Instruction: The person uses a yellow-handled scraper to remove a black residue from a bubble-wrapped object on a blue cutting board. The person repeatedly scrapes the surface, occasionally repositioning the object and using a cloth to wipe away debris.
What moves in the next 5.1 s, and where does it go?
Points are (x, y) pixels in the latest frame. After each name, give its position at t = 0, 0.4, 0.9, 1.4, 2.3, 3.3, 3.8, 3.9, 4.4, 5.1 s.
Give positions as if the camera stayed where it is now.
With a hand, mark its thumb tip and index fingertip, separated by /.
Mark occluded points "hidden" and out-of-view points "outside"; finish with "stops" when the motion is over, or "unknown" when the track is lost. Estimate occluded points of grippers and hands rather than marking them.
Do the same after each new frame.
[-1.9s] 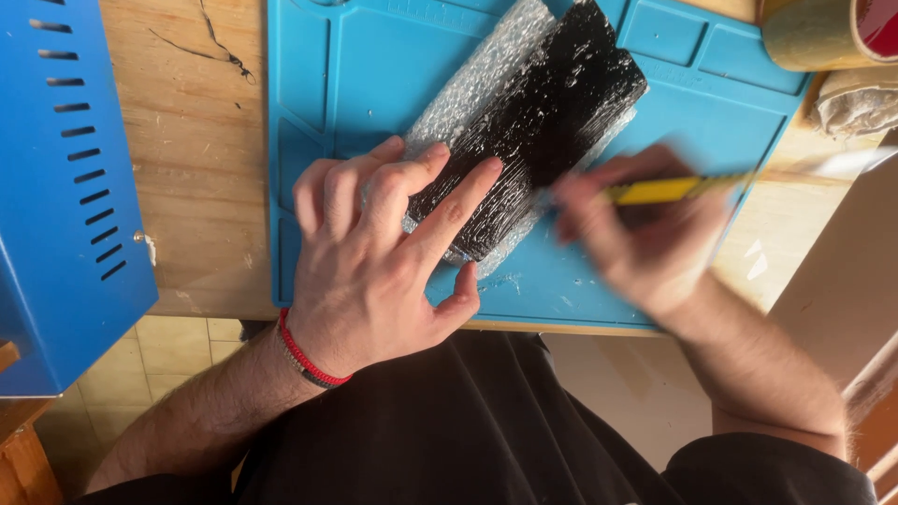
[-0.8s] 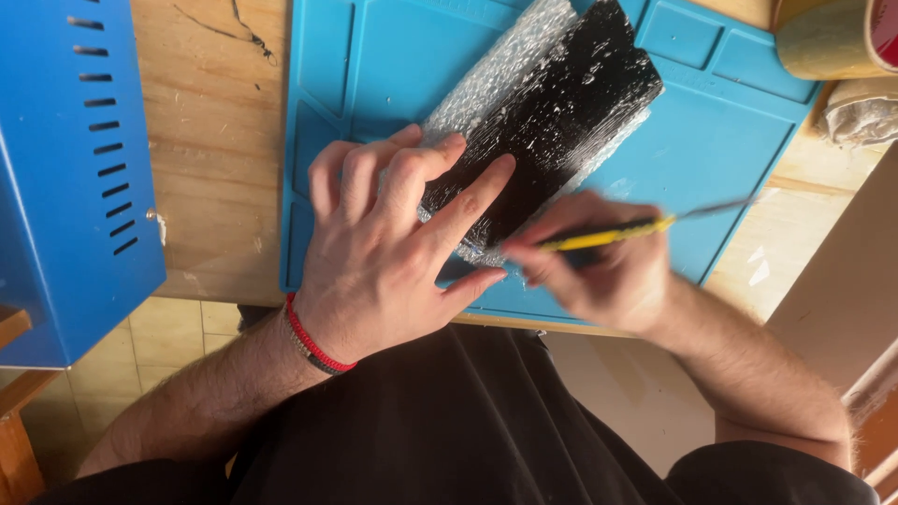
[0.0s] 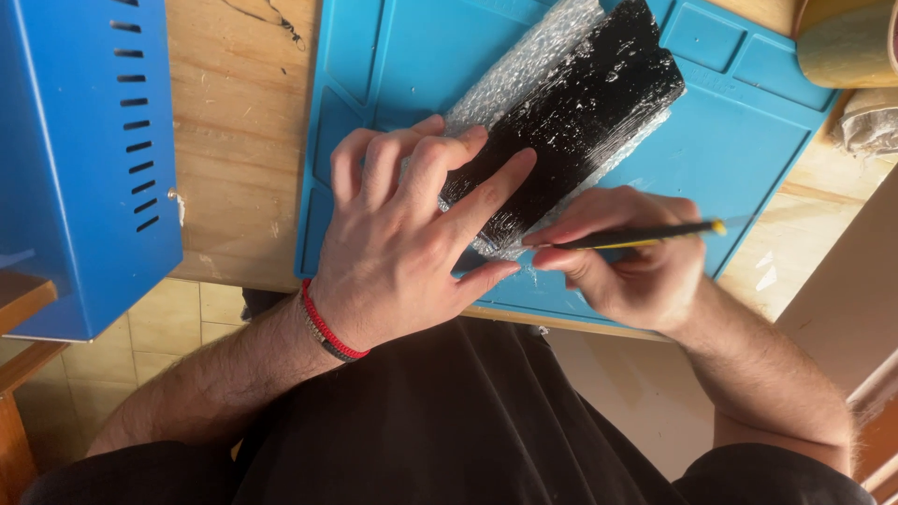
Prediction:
yellow and black scraper tool: (652, 233) (590, 214) (611, 187) (595, 213) (739, 271) (631, 273) (730, 164) (852, 87) (810, 105) outside
left hand: (521, 250)/(528, 161) (539, 251)/(527, 161) (521, 269)/(526, 165) (531, 263)/(526, 163) (513, 281)/(523, 163) (506, 293)/(523, 161) (510, 291)/(527, 158) stops
right hand: (545, 263)/(543, 244) (516, 255)/(519, 237) (533, 238)/(533, 225) (519, 253)/(523, 245) (615, 295)/(605, 277) (551, 281)/(541, 269) (642, 141)/(630, 157) (698, 99)/(682, 120) (667, 127)/(659, 138) outside/(712, 29)

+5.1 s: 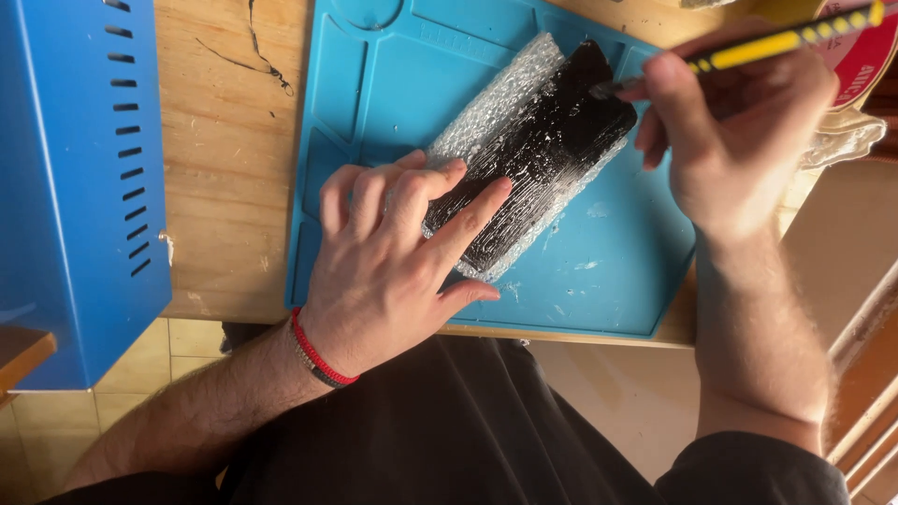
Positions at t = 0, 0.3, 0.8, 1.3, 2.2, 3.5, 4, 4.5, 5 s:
yellow and black scraper tool: (772, 45) (709, 27) (715, 28) (718, 12) (668, 53) (663, 66) (679, 59) (648, 94) (618, 116)
black residue-covered panel: (533, 157) (523, 161) (522, 162) (522, 160) (520, 163) (516, 162) (515, 163) (509, 166) (510, 176)
left hand: (497, 308)/(505, 185) (491, 303)/(500, 184) (488, 300)/(499, 184) (489, 300)/(499, 184) (492, 300)/(500, 183) (490, 299)/(494, 184) (486, 302)/(492, 187) stops
right hand: (655, 46)/(653, 73) (589, 48)/(593, 70) (581, 50)/(591, 74) (587, 38)/(592, 63) (566, 54)/(574, 77) (541, 82)/(552, 103) (549, 86)/(552, 99) (529, 107)/(536, 121) (513, 121)/(522, 124)

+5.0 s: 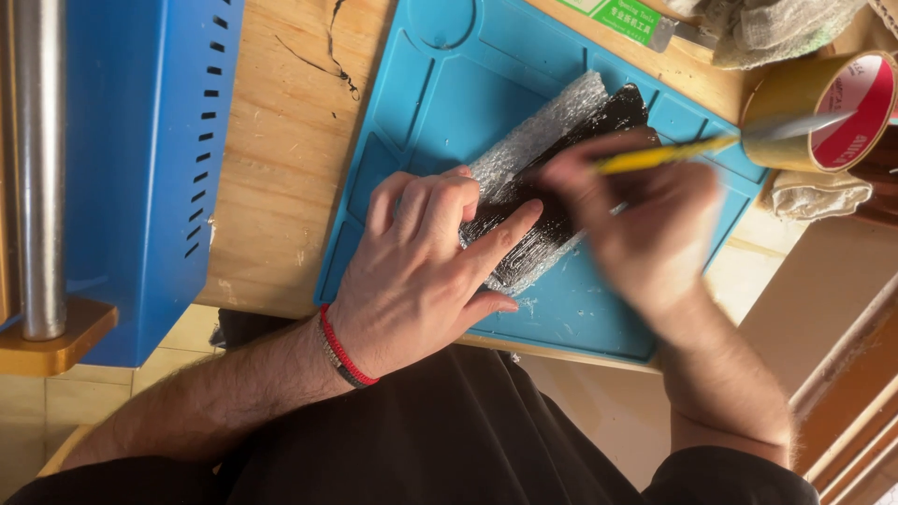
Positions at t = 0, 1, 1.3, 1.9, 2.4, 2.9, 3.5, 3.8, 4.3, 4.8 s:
yellow and black scraper tool: (666, 154) (695, 123) (614, 178) (625, 170) (621, 166) (665, 140) (824, 127) (835, 162) (823, 160) (897, 161)
black residue-covered panel: (550, 196) (554, 189) (561, 163) (557, 159) (552, 161) (550, 191) (569, 189) (581, 194) (587, 199) (590, 202)
left hand: (506, 318)/(534, 206) (504, 320)/(537, 208) (508, 318)/(532, 209) (505, 318)/(534, 209) (508, 319)/(536, 207) (507, 319)/(539, 205) (523, 311)/(547, 213) (517, 283)/(549, 186) (519, 284)/(547, 160) (507, 307)/(570, 207)
right hand: (566, 146)/(571, 151) (562, 143)/(564, 161) (538, 164)/(544, 165) (548, 165)/(552, 174) (557, 163)/(560, 177) (589, 122)/(582, 148) (733, 114)/(719, 103) (727, 153)/(689, 152) (720, 161)/(696, 159) (778, 170)/(748, 164)

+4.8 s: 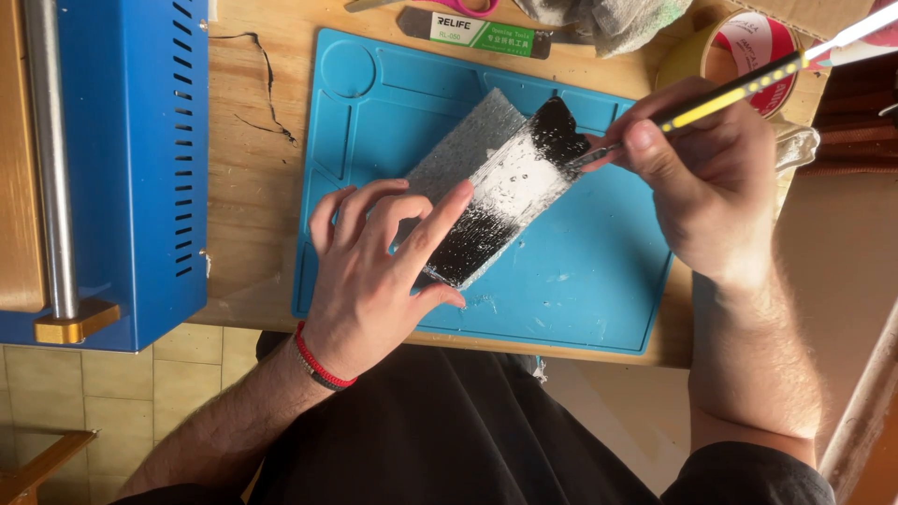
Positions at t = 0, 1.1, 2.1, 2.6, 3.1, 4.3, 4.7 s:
yellow and black scraper tool: (730, 94) (625, 128) (584, 182) (575, 189) (614, 146) (629, 141) (613, 149)
black residue-covered panel: (505, 194) (485, 211) (473, 211) (471, 221) (474, 219) (483, 235) (482, 236)
bubble wrap sheet: (467, 144) (502, 127) stops
left hand: (467, 304)/(465, 195) (517, 294)/(492, 193) (509, 293)/(492, 196) (510, 292)/(494, 193) (509, 291)/(496, 193) (518, 296)/(509, 189) (519, 292)/(509, 190)
right hand: (629, 127)/(617, 129) (538, 171)/(548, 168) (517, 206)/(526, 200) (521, 206)/(528, 203) (548, 170)/(558, 173) (554, 165)/(565, 170) (536, 186)/(546, 182)

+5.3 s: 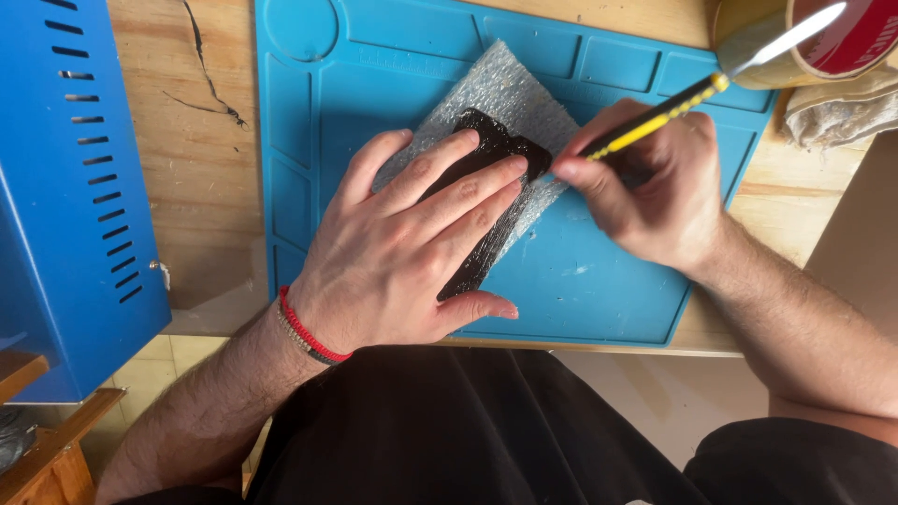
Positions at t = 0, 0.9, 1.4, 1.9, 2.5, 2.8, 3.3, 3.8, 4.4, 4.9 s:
yellow and black scraper tool: (657, 119) (683, 100) (662, 119) (684, 99) (666, 121) (700, 89) (679, 121) (660, 138) (589, 211) (622, 181)
left hand: (528, 316)/(514, 180) (528, 316)/(515, 181) (531, 316)/(515, 182) (530, 316)/(515, 181) (530, 316)/(516, 180) (525, 310)/(514, 181) (461, 230)/(518, 181) stops
right hand: (567, 149)/(580, 145) (570, 156)/(584, 151) (573, 152)/(584, 148) (564, 160)/(573, 158) (562, 161)/(574, 161) (576, 143)/(584, 145) (555, 176)/(569, 171) (546, 191)/(554, 185) (523, 227)/(530, 221) (533, 209)/(542, 201)

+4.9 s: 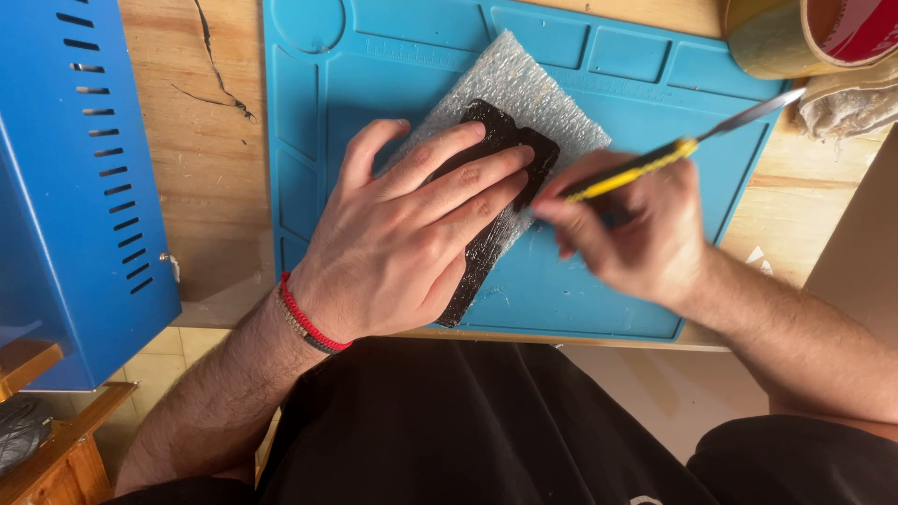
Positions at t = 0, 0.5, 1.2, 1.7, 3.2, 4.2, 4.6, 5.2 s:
yellow and black scraper tool: (631, 171) (662, 152) (672, 139) (651, 141) (654, 64) (665, 71) (663, 64) (666, 52)
right hand: (541, 201)/(550, 193) (549, 191)/(557, 191) (554, 181)/(567, 184) (545, 202)/(548, 194) (565, 134)/(568, 130) (569, 131)/(579, 133) (574, 132)/(586, 130) (585, 112)/(588, 116)

